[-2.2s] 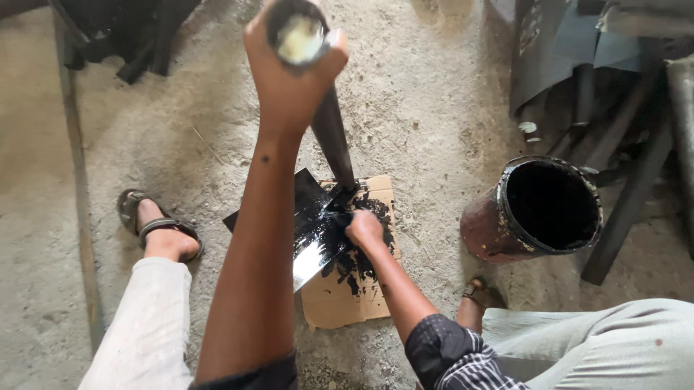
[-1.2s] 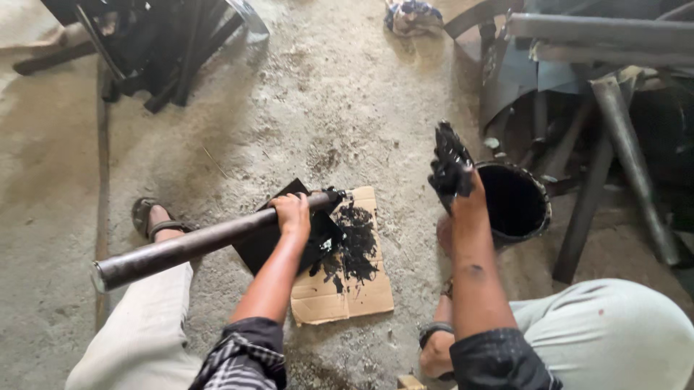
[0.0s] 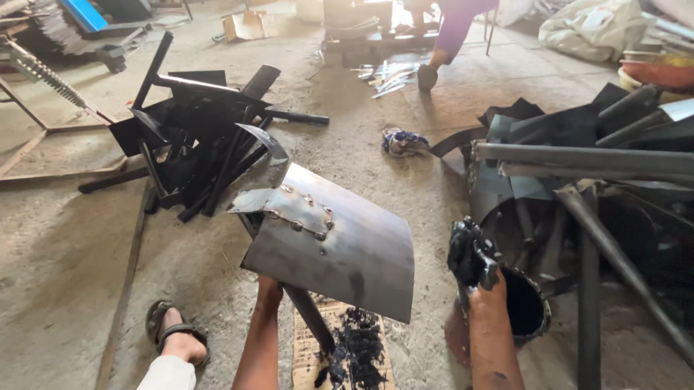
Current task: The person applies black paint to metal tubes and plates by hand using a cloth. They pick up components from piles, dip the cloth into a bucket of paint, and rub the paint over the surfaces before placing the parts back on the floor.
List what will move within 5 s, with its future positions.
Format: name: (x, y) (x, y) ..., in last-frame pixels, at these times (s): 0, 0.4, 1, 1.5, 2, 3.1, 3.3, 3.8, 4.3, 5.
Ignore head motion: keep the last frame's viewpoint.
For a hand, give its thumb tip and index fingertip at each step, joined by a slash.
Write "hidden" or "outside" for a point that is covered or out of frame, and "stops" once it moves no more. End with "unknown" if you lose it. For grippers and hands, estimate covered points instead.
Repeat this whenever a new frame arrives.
metal hoe with tube handle: (293, 265) (302, 225) (308, 231) (306, 239) (296, 242) (299, 257) (293, 256) (306, 236) (311, 241) (290, 257)
black paint-soaked cloth: (468, 255) (430, 205) (329, 207) (374, 209) (352, 227) (334, 169) (366, 201) (385, 199) (333, 198) (369, 236)
left hand: (289, 252)/(284, 247) (302, 199)/(292, 199) (314, 204)/(301, 197) (303, 208)/(300, 206) (288, 207)/(285, 206) (300, 219)/(295, 214) (294, 216)/(287, 211) (303, 202)/(288, 199) (305, 201)/(291, 201) (285, 219)/(276, 214)
right hand: (473, 255)/(467, 235) (436, 216)/(434, 197) (347, 221)/(326, 203) (373, 215)/(368, 203) (364, 245)/(349, 228) (348, 187)/(332, 163) (375, 211)/(364, 190) (395, 215)/(390, 201) (338, 221)/(322, 195) (385, 247)/(370, 236)

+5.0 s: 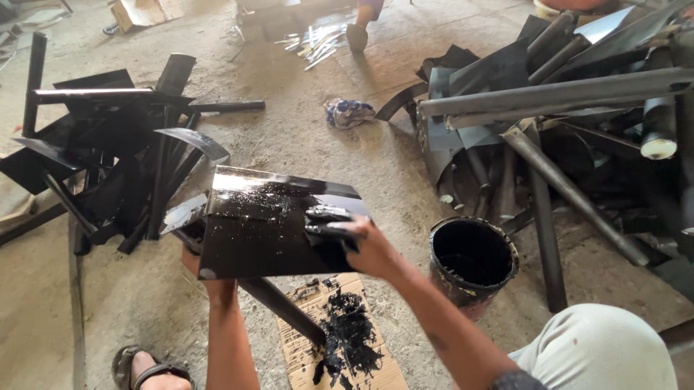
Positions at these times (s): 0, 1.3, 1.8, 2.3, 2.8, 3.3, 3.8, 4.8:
metal hoe with tube handle: (247, 271) (272, 269) (282, 253) (276, 236) (256, 253) (258, 313) (261, 303) (270, 310)
black paint-soaked cloth: (327, 230) (292, 181) (320, 198) (333, 256) (458, 170) (403, 199) (353, 257) (243, 292)
left hand: (231, 231)/(220, 227) (263, 234)/(252, 222) (286, 222)/(270, 209) (284, 215)/(262, 206) (307, 231)/(306, 220) (315, 299)/(311, 298) (205, 319)/(197, 316) (87, 293)/(122, 293)
right hand: (347, 237)/(328, 230) (316, 198)/(291, 184) (339, 207)/(309, 199) (343, 257)/(335, 250) (474, 171)/(479, 168) (424, 189)/(421, 187) (357, 244)/(348, 245) (248, 297)/(253, 300)

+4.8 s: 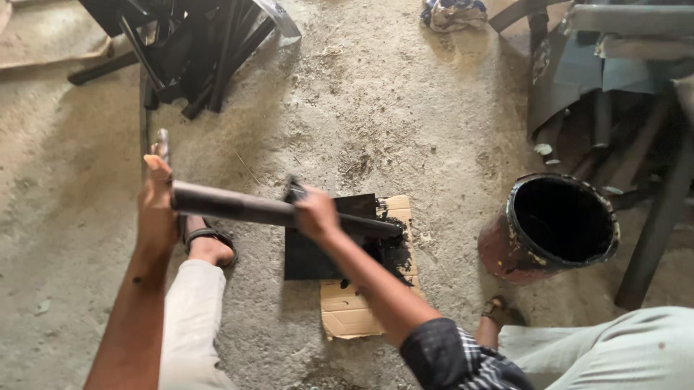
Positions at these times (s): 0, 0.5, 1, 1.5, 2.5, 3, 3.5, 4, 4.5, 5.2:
metal hoe with tube handle: (320, 220) (320, 200) (329, 196) (324, 202) (330, 230) (336, 230) (339, 199) (351, 196) (356, 197) (362, 220)
black paint-soaked cloth: (295, 195) (241, 177) (382, 218) (397, 228) (346, 223) (316, 229) (280, 142) (318, 143) (384, 146) (505, 148)
left hand: (148, 164)/(181, 172) (124, 147)/(184, 114) (159, 147)/(166, 132) (173, 119)/(178, 129) (210, 228)/(221, 201) (167, 222)/(180, 208) (211, 149)/(221, 118) (348, 168)/(345, 156) (358, 169)/(343, 174) (352, 196)/(328, 203)
right hand: (299, 202)/(304, 205) (223, 189)/(232, 147) (368, 226)/(372, 202) (390, 238)/(400, 211) (355, 220)/(342, 213) (322, 230)/(307, 226) (280, 150)/(280, 128) (333, 177)/(305, 148) (410, 187)/(386, 143) (528, 173)/(504, 139)

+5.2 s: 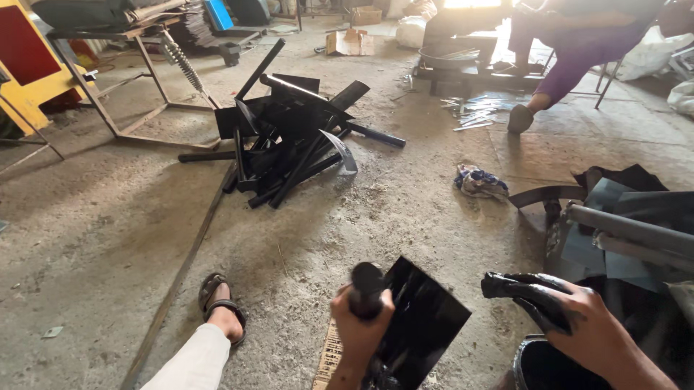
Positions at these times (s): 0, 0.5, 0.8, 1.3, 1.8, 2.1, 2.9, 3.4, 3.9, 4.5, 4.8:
metal hoe with tube handle: (385, 325) (279, 147) outside (313, 79) hidden hidden hidden hidden hidden hidden hidden
metal hoe with tube handle: (640, 233) (640, 233) (640, 233) (640, 233) (640, 233) (640, 233) outside outside (635, 201) (390, 247) (380, 264)
black paint-soaked cloth: (520, 295) (516, 290) (519, 290) (545, 292) (585, 346) (642, 360) outside outside outside (629, 255) (425, 239)
left hand: (387, 296)/(366, 294) (227, 112)/(203, 112) outside (304, 262)/(284, 262) (399, 352)/(386, 340) (445, 339)/(427, 319) (589, 209)/(608, 199) (580, 206)/(591, 194) (517, 194)/(535, 167) (368, 309)/(361, 302) (368, 331)/(358, 325)
right hand: (539, 323)/(520, 287) (541, 317)/(527, 279) (528, 293)/(514, 272) (568, 319)/(558, 283) (608, 370)/(578, 339) (672, 387)/(644, 362) outside outside outside (654, 242)/(654, 240) (450, 231)/(436, 224)

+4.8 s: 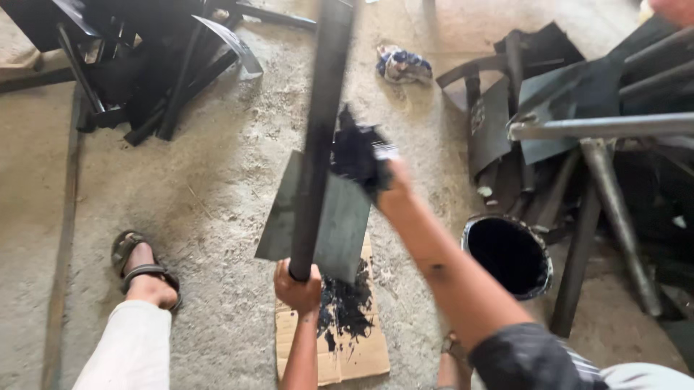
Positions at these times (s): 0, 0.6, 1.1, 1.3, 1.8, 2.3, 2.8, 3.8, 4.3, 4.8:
metal hoe with tube handle: (311, 195) (343, 241) (336, 249) (349, 262) (367, 262) (366, 246) (359, 269) (355, 258) (349, 258) (347, 256)
black paint-soaked cloth: (358, 154) (364, 221) (356, 228) (410, 206) (492, 248) (481, 252) (517, 249) (490, 264) (512, 242) (538, 226)
left hand: (312, 266)/(300, 263) (344, 283)/(319, 273) (374, 183)/(354, 143) (396, 200)/(377, 191) (382, 237)/(363, 217) (389, 232)/(366, 212) (397, 246)/(373, 229) (401, 246)/(375, 228) (392, 250)/(367, 233) (391, 244)/(365, 230)
right hand: (384, 140)/(367, 133) (383, 208)/(361, 194) (351, 217)/(347, 204) (432, 194)/(408, 186) (502, 242)/(506, 235) (485, 252)/(491, 247) (512, 242)/(513, 240) (484, 261)/(476, 256) (519, 243)/(512, 230) (542, 234)/(537, 220)

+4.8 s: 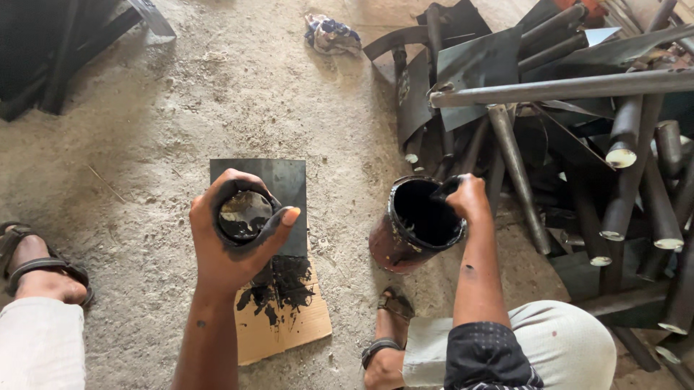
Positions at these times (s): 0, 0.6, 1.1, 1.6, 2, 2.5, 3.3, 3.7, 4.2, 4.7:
metal hoe with tube handle: (260, 230) (254, 238) (205, 246) (183, 220) (166, 209) (175, 183) (179, 179) (172, 184) (167, 226) (164, 231)
black paint-soaked cloth: (448, 190) (438, 200) (444, 184) (287, 167) (283, 211) (276, 206) (243, 166) (259, 124) (321, 170) (300, 196)
left hand: (295, 208)/(266, 196) (289, 197)/(260, 186) (173, 170)/(150, 159) (183, 180)/(160, 156) (158, 183)/(127, 157) (189, 191)/(153, 159) (181, 189)/(147, 160) (169, 191)/(136, 164) (152, 172)/(128, 158) (149, 179)/(121, 162)
right hand: (451, 196)/(447, 184) (443, 193)/(447, 183) (404, 178)/(407, 168) (289, 175)/(282, 163) (286, 229)/(274, 220) (264, 219)/(265, 215) (247, 174)/(238, 169) (275, 135)/(259, 128) (331, 179)/(330, 181) (295, 206)/(291, 200)

